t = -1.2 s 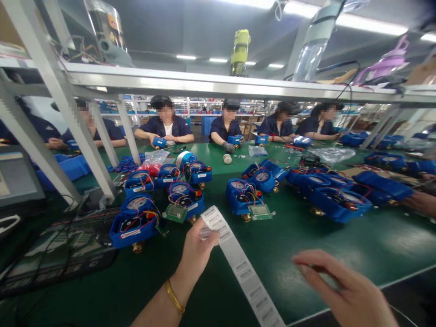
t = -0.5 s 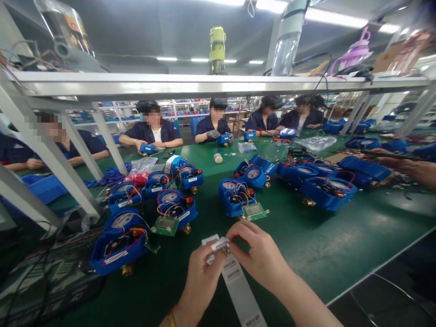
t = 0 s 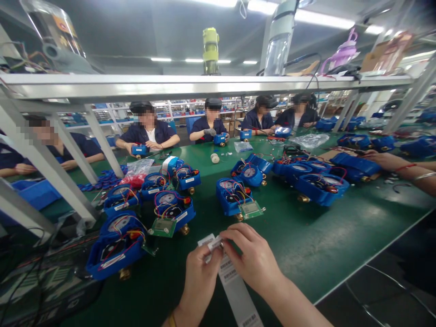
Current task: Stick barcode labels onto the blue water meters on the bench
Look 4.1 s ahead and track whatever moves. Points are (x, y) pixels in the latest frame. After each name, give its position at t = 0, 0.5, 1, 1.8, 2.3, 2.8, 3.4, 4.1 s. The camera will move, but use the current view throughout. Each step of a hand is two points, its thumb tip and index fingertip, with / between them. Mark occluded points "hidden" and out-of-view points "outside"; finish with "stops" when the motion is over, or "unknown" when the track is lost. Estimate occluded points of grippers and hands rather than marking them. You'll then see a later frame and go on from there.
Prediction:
long barcode label strip: (233, 286) (232, 283) (232, 285) (230, 278) (229, 273) (229, 276) (230, 276) (225, 268)
small barcode sticker: (215, 243) (214, 240) (214, 241) (239, 224) (242, 205) stops
left hand: (221, 247)/(227, 253) (221, 246)/(225, 246) (221, 248)/(226, 250) (218, 247)/(221, 247) (217, 243)/(217, 248) (214, 243)/(212, 249) (217, 242)/(214, 249) (217, 244)/(216, 246)
right hand: (228, 239)/(221, 239) (227, 238)/(221, 238) (227, 238)/(221, 237) (248, 223)/(247, 226) (249, 203)/(248, 204) (244, 199)/(245, 200) (240, 201)/(245, 201) (239, 200)/(242, 198)

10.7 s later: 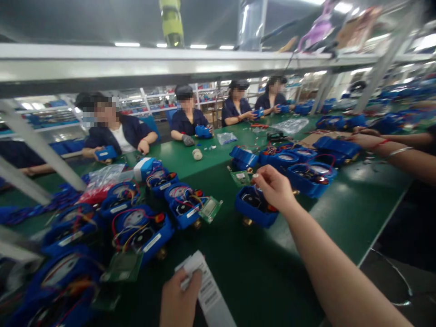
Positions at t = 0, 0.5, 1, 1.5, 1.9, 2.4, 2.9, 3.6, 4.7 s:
long barcode label strip: (210, 292) (222, 323) outside outside outside outside outside outside (198, 317)
short barcode label strip: hidden (185, 287) hidden hidden hidden (195, 292) (204, 294) (202, 306) (148, 272)
blue water meter: (257, 205) (255, 208) (255, 217) stops
green circuit board with display: (238, 184) (232, 192) hidden hidden hidden hidden hidden hidden hidden
left hand: (201, 271)/(202, 270) (199, 276)/(204, 267) (196, 277)/(204, 266) (196, 277)/(204, 266) (196, 276)/(202, 263) (196, 288)/(200, 252) (213, 310)/(201, 248) (206, 300)/(181, 243) (162, 279)/(135, 246)
right hand: (254, 177)/(258, 181) (246, 188)/(249, 188) (230, 266)/(227, 270) (218, 319)/(215, 309) (218, 325)/(216, 300) (235, 280)/(233, 272) (236, 290)/(226, 272) outside (222, 321)/outside

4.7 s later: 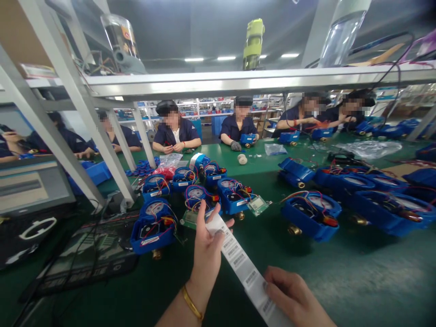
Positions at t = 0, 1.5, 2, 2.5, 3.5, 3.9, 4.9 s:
long barcode label strip: (244, 268) (242, 259) (245, 263) (251, 272) (277, 300) (269, 301) (271, 293)
short barcode label strip: (212, 223) hidden hidden hidden (237, 253) (231, 251) (239, 252)
left hand: (223, 230)/(203, 203) (226, 232)/(208, 207) (231, 233)/(214, 209) (239, 244)/(229, 216) (252, 253)/(251, 243) (243, 244)/(241, 244) (250, 250)/(247, 231)

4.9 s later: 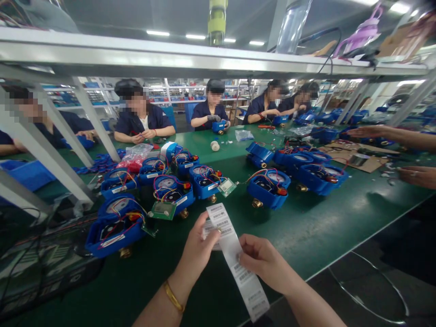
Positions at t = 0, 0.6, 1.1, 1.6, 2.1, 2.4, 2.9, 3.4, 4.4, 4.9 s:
long barcode label strip: (237, 262) (238, 260) (237, 261) (231, 256) (220, 240) (222, 244) (238, 260) (268, 270) (261, 269) (259, 267)
short barcode label strip: (210, 234) (208, 234) (209, 240) (208, 242) (210, 251) (214, 250) (218, 249) (244, 235) (243, 232) (243, 232)
blue water meter: (268, 188) (268, 188) (268, 188) (268, 188) (268, 188) (267, 190) (289, 207) (282, 208) (291, 208) (289, 207)
green circuit board with display: hidden hidden hidden hidden hidden hidden (261, 236) (256, 229) (250, 228) (250, 227)
small barcode sticker: hidden hidden (215, 221) (216, 231) (260, 169) (262, 172) (289, 181) (318, 220) (312, 222) (314, 221)
left hand: (219, 230)/(218, 214) (220, 231)/(220, 218) (221, 231)/(225, 227) (213, 224)/(213, 240) (211, 229)/(216, 231) (217, 238)/(222, 226) (229, 223)/(228, 227) (261, 201)/(260, 220) (255, 202)/(255, 216) (254, 202)/(257, 215)
right hand: (234, 258)/(236, 258) (233, 251)/(236, 253) (229, 222)/(222, 219) (228, 231)/(223, 232) (264, 189)/(263, 175) (271, 196)/(267, 179) (296, 215)/(293, 189) (324, 221)/(311, 223) (301, 217)/(305, 218) (302, 217)/(304, 219)

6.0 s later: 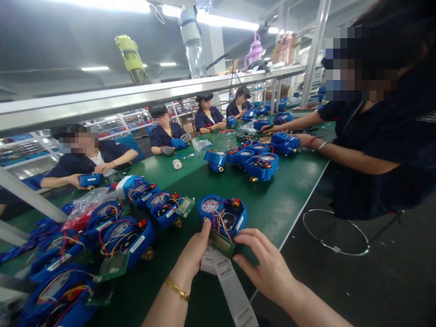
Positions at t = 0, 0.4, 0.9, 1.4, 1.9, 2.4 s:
long barcode label strip: (233, 289) (213, 289) (216, 297) (215, 296) (217, 296) (217, 292)
short barcode label strip: (207, 263) (196, 264) hidden hidden hidden hidden
left hand: (211, 217)/(222, 239) (204, 232)/(212, 252) (223, 253)/(224, 252) stops
right hand: (240, 253)/(236, 243) (237, 244)/(233, 241) (233, 258)/(230, 251) (229, 255)/(227, 253) (227, 251)/(228, 254) (228, 252)/(229, 253)

